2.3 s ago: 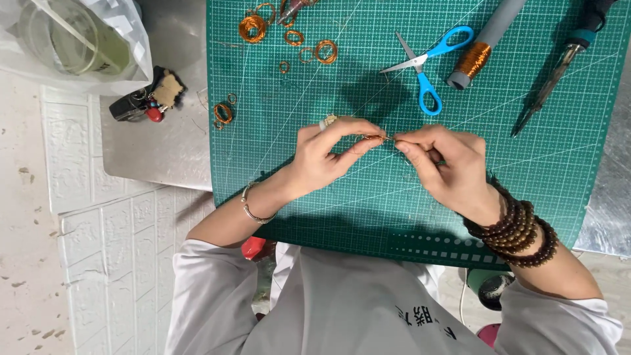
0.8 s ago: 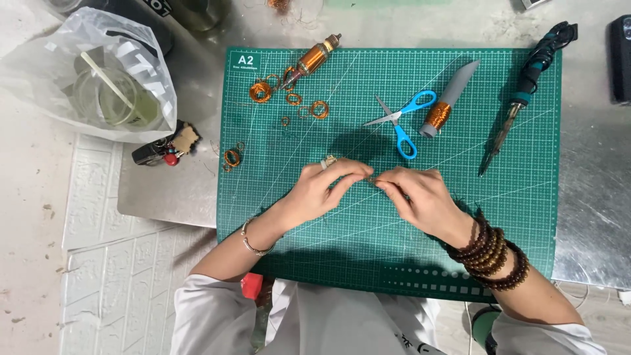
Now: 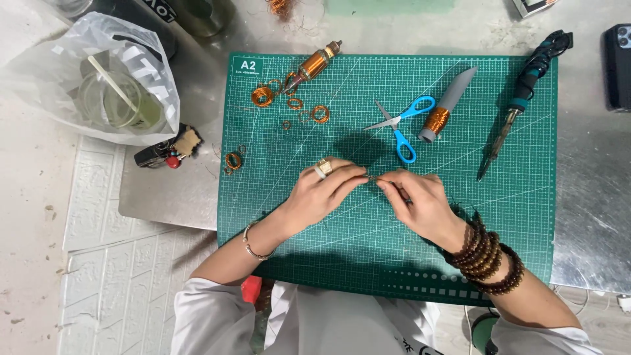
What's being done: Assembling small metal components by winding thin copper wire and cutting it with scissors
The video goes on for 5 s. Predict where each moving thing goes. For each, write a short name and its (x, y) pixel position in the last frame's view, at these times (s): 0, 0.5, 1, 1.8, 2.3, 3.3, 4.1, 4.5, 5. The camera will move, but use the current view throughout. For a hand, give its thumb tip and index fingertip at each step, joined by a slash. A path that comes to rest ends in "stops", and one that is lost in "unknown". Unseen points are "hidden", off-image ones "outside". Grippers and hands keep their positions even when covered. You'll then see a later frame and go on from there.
small coil of thin copper wire: (372, 177) (368, 181) (368, 180) (373, 185) (378, 182) (371, 183) (371, 191) (391, 176) (397, 171)
left hand: (363, 181)/(367, 174) (365, 181)/(369, 181) (355, 179)/(362, 178) (356, 188)/(363, 188) (339, 165)/(346, 167) (349, 174)/(352, 186) (362, 190)/(363, 184) (329, 154)/(335, 157) (310, 142)/(322, 133)
right hand: (384, 182)/(378, 181) (374, 183)/(368, 180) (378, 181)/(378, 183) (384, 180)/(385, 186) (387, 179)/(387, 185) (381, 183)/(385, 193) (380, 186)/(383, 198) (398, 177)/(396, 180) (401, 173)/(401, 174)

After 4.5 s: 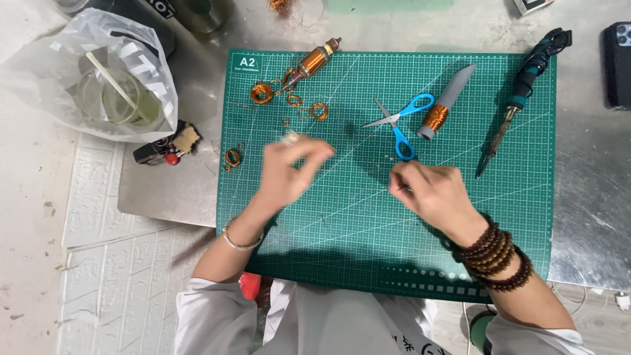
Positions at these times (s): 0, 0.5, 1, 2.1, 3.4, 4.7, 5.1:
small coil of thin copper wire: (390, 173) (397, 168) (394, 168) (387, 167) (387, 169) (402, 159) (404, 164)
left hand: (329, 150)/(335, 153) (310, 138)/(322, 129) (353, 163)/(367, 155) (382, 168)/(389, 162) (368, 183)/(381, 167) (237, 194)/(239, 194) (289, 236)/(296, 241)
right hand: (398, 173)/(396, 177) (401, 170)/(401, 171) (401, 168)/(403, 180) (393, 171)/(397, 180) (390, 175)/(399, 186) (406, 159)/(407, 162) (409, 165)/(409, 164)

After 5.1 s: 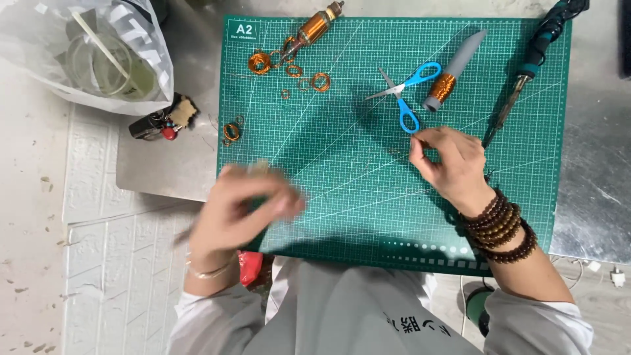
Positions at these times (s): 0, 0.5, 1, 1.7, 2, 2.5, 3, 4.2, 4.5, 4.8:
small coil of thin copper wire: (410, 137) (407, 140) (407, 130) (401, 133) (400, 136) (402, 132) (398, 131) (398, 143) (400, 139) (399, 137)
left hand: (293, 208)/(300, 214) (399, 147)/(407, 135) (393, 131)/(399, 128) (389, 129)/(389, 131) (385, 134)/(386, 136) (380, 137)/(396, 126) (381, 136)/(394, 122) (390, 148)/(393, 140) (390, 147)/(395, 134) (388, 143)/(394, 134)
right hand: (415, 138)/(415, 137) (409, 137)/(410, 133) (444, 142)/(418, 132) (412, 143)/(407, 142) (413, 146)/(408, 149) (418, 135)/(417, 138) (418, 139)/(416, 134) (407, 149)/(406, 140) (408, 143)/(406, 139) (406, 139)/(402, 137)

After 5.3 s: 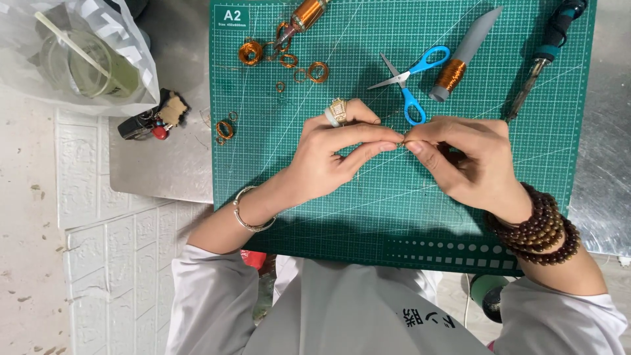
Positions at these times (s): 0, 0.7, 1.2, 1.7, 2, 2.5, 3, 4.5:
small coil of thin copper wire: (403, 142) (409, 155) (407, 179) (407, 176) (406, 175) (406, 177) (410, 177) (396, 149)
left hand: (392, 146)/(399, 136) (394, 158)/(395, 152) (398, 178)/(396, 174) (403, 174)/(396, 167) (400, 175)/(390, 169) (394, 169)/(398, 171) (386, 167)/(401, 169) (390, 152)/(387, 148)
right hand: (408, 144)/(405, 142) (422, 159)/(422, 152) (425, 187)/(426, 183) (420, 187)/(421, 182) (417, 190)/(420, 181) (417, 187)/(416, 180) (424, 183)/(433, 177) (397, 173)/(420, 157)

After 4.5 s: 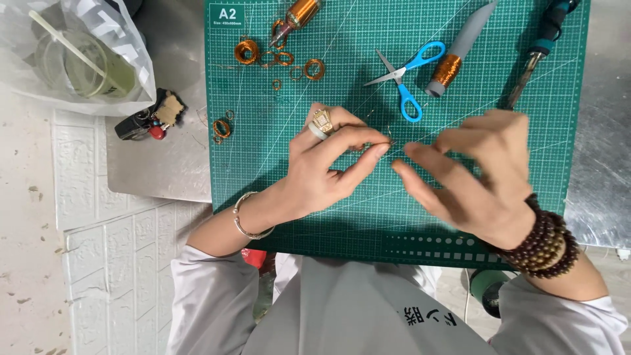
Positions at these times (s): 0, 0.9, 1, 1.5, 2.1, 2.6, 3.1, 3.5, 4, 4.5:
small coil of thin copper wire: (390, 142) (388, 122) (390, 120) (389, 127) (386, 133) (382, 136) (383, 139) (393, 150) stops
left hand: (385, 146)/(382, 142) (369, 134)/(384, 125) (371, 135)/(385, 124) (379, 131)/(390, 117) (365, 140)/(379, 137) (352, 139)/(375, 132) (364, 137)/(378, 131) (382, 150)/(386, 145) (383, 154)/(383, 153) (386, 152)/(385, 152)
right hand: (392, 166)/(415, 149) (397, 126)/(394, 127) (399, 123)/(395, 126) (397, 123)/(391, 127) (428, 161)/(431, 170) (394, 144)/(406, 134) (396, 139)/(388, 139) (397, 144)/(400, 149) (402, 152)/(407, 160) (410, 147)/(418, 148)

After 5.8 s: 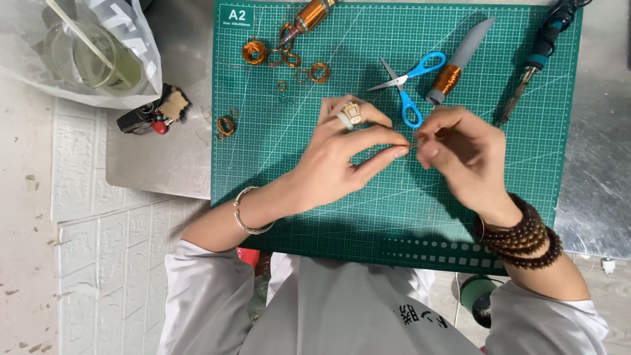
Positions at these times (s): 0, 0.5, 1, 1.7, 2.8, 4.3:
small coil of thin copper wire: (411, 147) (408, 146) (410, 141) (407, 143) (398, 153) (395, 145)
left hand: (400, 148)/(404, 145) (398, 143)/(405, 144) (399, 146)/(400, 139) (397, 147)/(401, 137) (389, 162)/(386, 165) (390, 141)/(389, 148)
right hand: (421, 140)/(418, 141) (408, 143)/(410, 148) (425, 147)/(423, 144) (417, 150)/(415, 148) (411, 162)/(402, 170) (402, 149)/(396, 156)

